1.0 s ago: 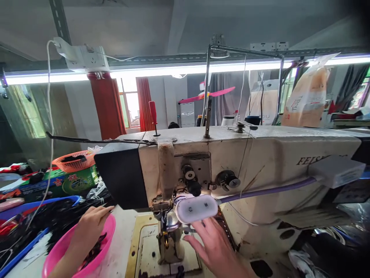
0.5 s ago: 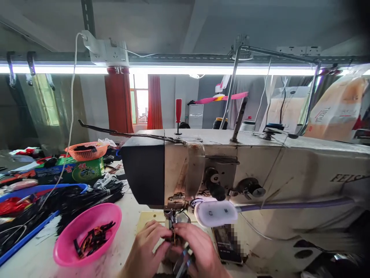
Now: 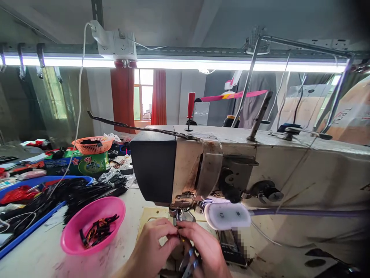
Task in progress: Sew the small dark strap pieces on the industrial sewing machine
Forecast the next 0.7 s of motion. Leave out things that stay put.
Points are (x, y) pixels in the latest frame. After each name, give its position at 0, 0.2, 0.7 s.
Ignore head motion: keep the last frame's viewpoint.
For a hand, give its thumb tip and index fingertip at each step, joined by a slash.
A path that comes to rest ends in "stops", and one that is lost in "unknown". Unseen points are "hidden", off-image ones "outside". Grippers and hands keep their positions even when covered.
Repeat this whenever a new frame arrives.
small metal scissors: (188, 262) (189, 260) (193, 255)
small dark strap piece: (179, 234) (179, 230) (181, 224)
left hand: (176, 234)/(182, 242) (174, 230)/(180, 238) (174, 218)/(180, 221)
right hand: (189, 242)/(178, 235) (190, 242)/(179, 232) (191, 235)/(181, 229)

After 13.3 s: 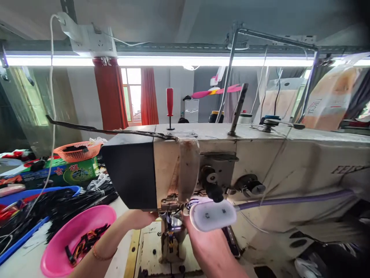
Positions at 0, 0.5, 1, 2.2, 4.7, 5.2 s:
right hand: (188, 216)/(177, 215) (189, 217)/(180, 216) (195, 223)/(184, 214) (180, 243)/(167, 232) unknown

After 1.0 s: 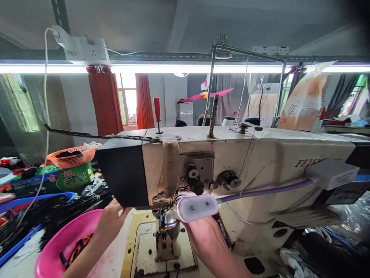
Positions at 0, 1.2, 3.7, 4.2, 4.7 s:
right hand: (187, 220)/(176, 211) (172, 239)/(160, 229) unknown

